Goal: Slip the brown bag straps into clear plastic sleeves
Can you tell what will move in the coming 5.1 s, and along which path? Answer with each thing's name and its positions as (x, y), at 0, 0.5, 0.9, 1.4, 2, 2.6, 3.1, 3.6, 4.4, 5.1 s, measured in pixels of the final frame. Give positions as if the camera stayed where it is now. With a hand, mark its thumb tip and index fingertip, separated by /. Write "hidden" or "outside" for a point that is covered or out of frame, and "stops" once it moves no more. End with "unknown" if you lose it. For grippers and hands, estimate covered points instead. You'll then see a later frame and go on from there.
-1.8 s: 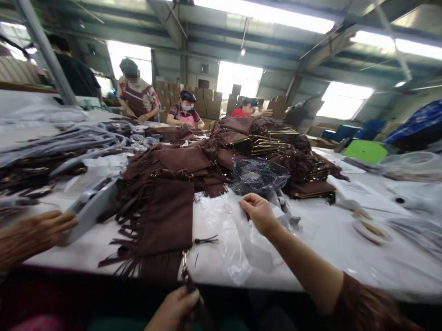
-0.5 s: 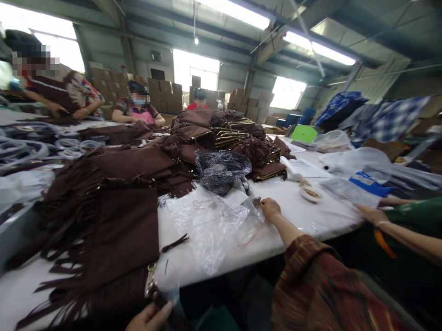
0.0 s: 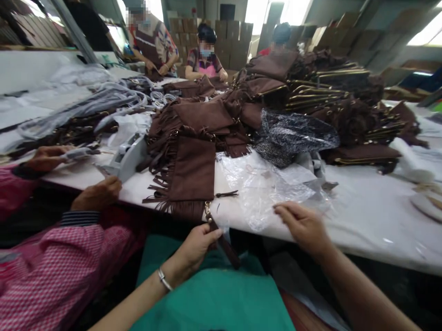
narrow clear plastic sleeve: (226, 237) (231, 242) (227, 248) (233, 254) (229, 255) (225, 257) (224, 257) (223, 259) (225, 261) (229, 262)
left hand: (225, 231)/(227, 231) (214, 231)/(217, 228) (203, 207)/(204, 206) (205, 234)/(206, 236) (211, 244)/(212, 245) (211, 229)/(213, 226) (211, 230)/(213, 228) (212, 233)/(213, 234) (212, 239)/(213, 240) (205, 210)/(207, 218)
right hand: (281, 210)/(277, 208) (228, 231)/(230, 238) (223, 237)/(222, 240) (227, 239)/(227, 242) (226, 245)/(226, 248) (221, 246)/(220, 249) (218, 247)/(219, 250) (218, 250)/(218, 251) (219, 252)/(216, 248) (218, 246)/(220, 249)

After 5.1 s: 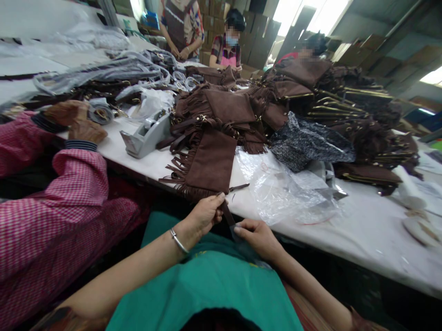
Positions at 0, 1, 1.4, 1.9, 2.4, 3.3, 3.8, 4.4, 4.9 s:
brown fringed bag with wrist strap: (213, 163) (214, 166) (213, 165) (215, 165) (214, 165) (214, 167) (214, 165) (219, 167) (216, 139)
narrow clear plastic sleeve: (244, 246) (247, 243) (248, 241) (241, 240) (244, 234) (239, 236) (235, 234) (229, 222) (224, 213)
left hand: (227, 195)/(226, 203) (233, 206)/(227, 213) (229, 211)/(227, 219) (224, 207)/(224, 213) (221, 199)/(220, 206) (229, 199)/(230, 210) (217, 189)/(217, 199) (228, 147)/(223, 147) (208, 157)/(206, 159)
right hand: (235, 230)/(234, 233) (230, 211)/(230, 217) (229, 205)/(230, 210) (234, 224)/(235, 232) (233, 203)/(237, 217) (238, 224)/(236, 237) (229, 215)/(229, 224) (230, 220)/(231, 228) (220, 191)/(218, 198)

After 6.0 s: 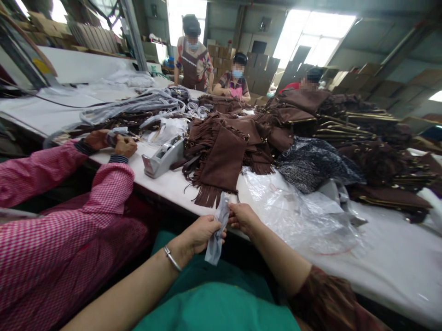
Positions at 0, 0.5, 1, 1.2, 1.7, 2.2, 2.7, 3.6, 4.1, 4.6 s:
brown fringed bag with wrist strap: (224, 163) (222, 162) (223, 163) (222, 169) (221, 173) (221, 174) (221, 175) (223, 174) (218, 171) (220, 173)
narrow clear plastic sleeve: (218, 230) (217, 234) (209, 235) (196, 254) (200, 252) (199, 257) (192, 262) (197, 260) (215, 217) (216, 219)
left hand: (224, 229)/(227, 224) (227, 206)/(229, 214) (226, 212)/(224, 214) (220, 216)/(219, 222) (216, 227)/(215, 233) (218, 224)/(215, 232) (215, 221)/(215, 229) (216, 222)/(216, 232) (219, 221)/(213, 227) unknown
right hand: (228, 203)/(227, 209) (226, 202)/(227, 207) (227, 207)/(222, 206) (222, 214)/(218, 214) (215, 221)/(214, 221) (217, 221)/(217, 225) (216, 222)/(219, 225) (285, 202)/(281, 192) (352, 203)/(350, 206) (361, 220)/(359, 222)

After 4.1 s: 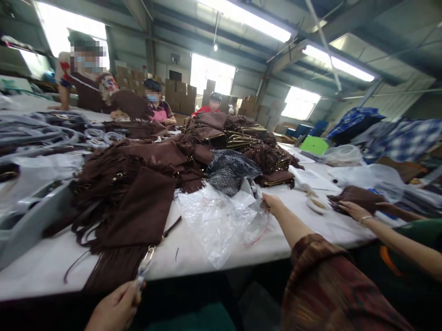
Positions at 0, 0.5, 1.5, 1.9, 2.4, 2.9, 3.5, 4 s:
narrow clear plastic sleeve: (141, 276) (141, 279) (141, 287) (139, 283) (134, 289) (135, 287) (139, 283) (139, 282)
right hand: (260, 193)/(261, 196) (267, 205)/(267, 207) (142, 283)/(149, 294) (143, 284)/(151, 293) (132, 289)/(141, 297) (133, 290)/(132, 294) (141, 289)/(137, 265) (134, 291)/(141, 266)

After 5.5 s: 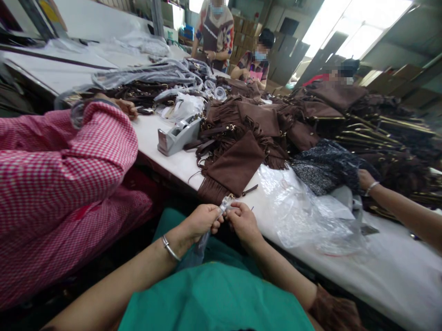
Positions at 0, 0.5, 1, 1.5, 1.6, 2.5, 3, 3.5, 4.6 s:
narrow clear plastic sleeve: (206, 236) (208, 237) (210, 234) (211, 233) (211, 233) (225, 213) (224, 220) (222, 223) (208, 232)
left hand: (225, 210)/(224, 216) (225, 210)/(226, 217) (227, 209)/(224, 221) (223, 207)/(224, 218) (222, 208)/(223, 219) (225, 216)/(220, 225) (225, 220)/(220, 226) (224, 221)/(222, 229) (221, 205)/(227, 220)
right hand: (227, 211)/(230, 205) (224, 211)/(224, 207) (223, 212)/(224, 208) (226, 211)/(227, 210) (229, 211)/(231, 212) (234, 204)/(230, 204) (223, 212)/(224, 217) (220, 211)/(221, 218) (237, 230)/(229, 227)

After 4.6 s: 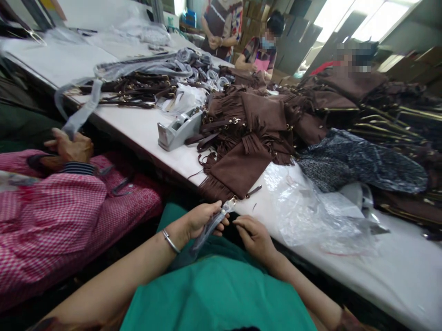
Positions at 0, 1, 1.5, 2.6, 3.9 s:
narrow clear plastic sleeve: (209, 229) (224, 211) (230, 206) hidden (230, 215)
left hand: (223, 202)/(229, 218) (226, 218)/(220, 220) (228, 204)/(230, 199) (238, 207)/(233, 214) (237, 207)/(232, 212)
right hand: (239, 227)/(231, 225) (236, 277)/(218, 269) (265, 226)/(256, 211) (227, 221)/(230, 229) (326, 222)/(320, 224)

